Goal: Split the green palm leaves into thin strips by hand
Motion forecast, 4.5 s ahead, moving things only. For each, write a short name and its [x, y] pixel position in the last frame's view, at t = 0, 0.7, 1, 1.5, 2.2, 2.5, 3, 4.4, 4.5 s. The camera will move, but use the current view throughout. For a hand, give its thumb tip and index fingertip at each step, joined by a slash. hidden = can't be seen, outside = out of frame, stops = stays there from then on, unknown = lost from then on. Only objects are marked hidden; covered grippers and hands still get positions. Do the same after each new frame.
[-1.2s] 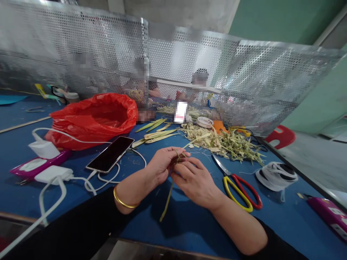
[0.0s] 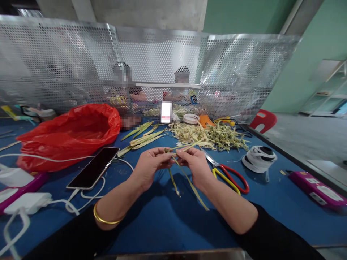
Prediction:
knotted green palm leaf strips: [172, 154] [163, 154] [171, 156] [171, 155] [170, 154] [169, 153] [168, 153] [171, 155] [171, 154]
left hand: [174, 154]/[172, 151] [170, 154]/[170, 153] [175, 160]/[178, 159] [175, 158]/[178, 156] [172, 154]/[173, 151] [172, 154]/[172, 151] [171, 154]/[170, 153] stops
right hand: [177, 151]/[180, 155] [173, 159]/[167, 159] [177, 152]/[178, 157] [175, 153]/[177, 156] [175, 159]/[176, 164] [177, 159]/[177, 164] [176, 157]/[173, 156] [176, 158]/[182, 165] [175, 157]/[182, 165]

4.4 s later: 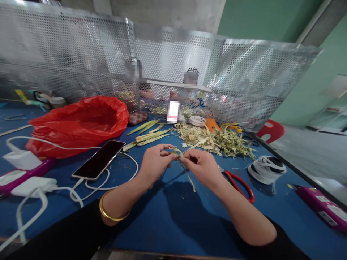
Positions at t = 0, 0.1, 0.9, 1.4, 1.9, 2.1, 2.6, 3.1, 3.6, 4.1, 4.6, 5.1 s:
knotted green palm leaf strips: [178, 155] [178, 154] [185, 170] [190, 179] [192, 177] [192, 177] [178, 153] [173, 152] [175, 150] [177, 152] [174, 151] [177, 154]
left hand: [179, 156]/[176, 151] [180, 156]/[177, 153] [185, 172]/[190, 172] [193, 183]/[197, 182] [197, 180]/[194, 184] [196, 181]/[193, 186] [183, 154]/[181, 158] [179, 150]/[174, 154] [177, 152]/[176, 150] [181, 153]/[179, 151] [180, 151]/[177, 150] [183, 155]/[181, 156]
right hand: [183, 159]/[189, 166] [183, 158]/[189, 166] [182, 158]/[184, 162] [199, 141]/[200, 147] [206, 138]/[207, 143] [206, 138]/[207, 143] [186, 154]/[192, 158] [185, 162]/[188, 170] [188, 155]/[187, 157] [173, 166]/[177, 175] [174, 174]/[177, 178] [171, 165]/[172, 174]

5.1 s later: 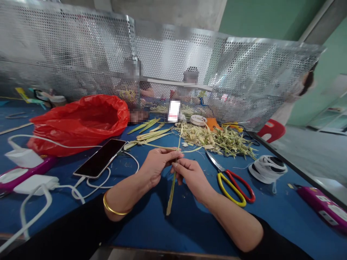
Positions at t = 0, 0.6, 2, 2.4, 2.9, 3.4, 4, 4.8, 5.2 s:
left hand: [184, 154]/[182, 155] [181, 152]/[178, 152] [184, 154]/[181, 152] [182, 153]/[179, 154] [182, 154]/[180, 148] [182, 154]/[178, 150] [182, 152]/[181, 148] [178, 152]/[177, 145] [179, 149]/[178, 151]
right hand: [172, 164]/[173, 173] [172, 166]/[174, 176] [174, 160]/[174, 171] [174, 162]/[174, 174] [177, 160]/[176, 169] [176, 163]/[175, 171] [175, 162]/[178, 172] [185, 152]/[182, 152] [184, 156]/[182, 160]

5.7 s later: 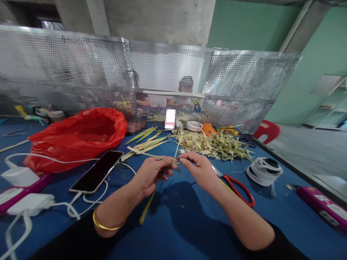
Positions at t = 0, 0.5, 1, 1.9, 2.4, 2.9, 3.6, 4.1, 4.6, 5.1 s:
knotted green palm leaf strips: [174, 161] [181, 169] [182, 169] [181, 168] [177, 173] [181, 174] [174, 161] [175, 163] [175, 159] [178, 158]
left hand: [175, 161]/[177, 162] [184, 169]/[183, 171] [182, 164]/[185, 170] [184, 165]/[185, 171] [185, 181]/[186, 188] [190, 186]/[185, 189] [174, 158]/[177, 162] [177, 160]/[175, 162] [176, 157]/[177, 157] [180, 161]/[180, 158]
right hand: [182, 160]/[179, 164] [182, 160]/[184, 165] [186, 155]/[187, 160] [183, 157]/[184, 163] [177, 169]/[175, 172] [179, 166]/[179, 171] [179, 166]/[184, 172] [183, 162]/[182, 168] [184, 162]/[184, 167] [175, 168]/[180, 175]

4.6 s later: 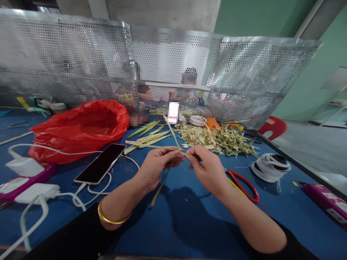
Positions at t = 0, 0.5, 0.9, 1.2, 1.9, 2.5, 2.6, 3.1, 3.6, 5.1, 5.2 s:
knotted green palm leaf strips: [179, 152] [182, 151] [181, 153] [179, 151] [177, 153] [181, 156] [184, 158] [185, 163] [179, 152] [181, 163] [182, 164]
left hand: [180, 151]/[181, 151] [185, 155]/[184, 152] [184, 156]/[181, 151] [180, 152]/[179, 151] [179, 151]/[178, 153] [183, 155]/[182, 155] [185, 156]/[187, 160] [190, 165]/[187, 166] [182, 154]/[180, 150] [189, 176]/[191, 177] [189, 179]/[192, 180]
right hand: [188, 155]/[188, 161] [179, 162]/[184, 169] [180, 164]/[188, 169] [184, 157]/[189, 167] [189, 158]/[189, 167] [187, 152]/[186, 158] [186, 152]/[185, 158] [186, 155]/[188, 160] [176, 165]/[176, 171] [181, 161]/[182, 164] [181, 162]/[182, 166]

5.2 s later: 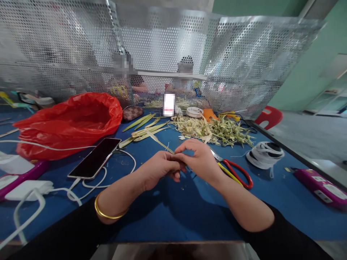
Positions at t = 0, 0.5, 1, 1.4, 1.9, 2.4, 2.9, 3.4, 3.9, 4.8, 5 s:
knotted green palm leaf strips: [177, 155] [180, 155] [179, 146] [180, 130] [181, 138] [187, 141] [184, 139] [187, 142] [187, 142] [179, 130] [179, 132]
left hand: [183, 169]/[187, 170] [188, 168]/[189, 170] [180, 141]/[183, 147] [183, 125]/[182, 128] [183, 133]/[181, 135] [193, 142]/[190, 146] [188, 142]/[184, 144] [188, 144]/[188, 143] [190, 143]/[188, 145] [180, 126]/[182, 131] [182, 131]/[180, 132]
right hand: [176, 154]/[176, 157] [179, 151]/[180, 155] [200, 130]/[196, 132] [187, 133]/[188, 139] [184, 143]/[186, 150] [188, 135]/[189, 140] [208, 121]/[204, 125] [191, 135]/[189, 139] [192, 134]/[190, 139] [188, 140]/[189, 149] [187, 142]/[189, 151]

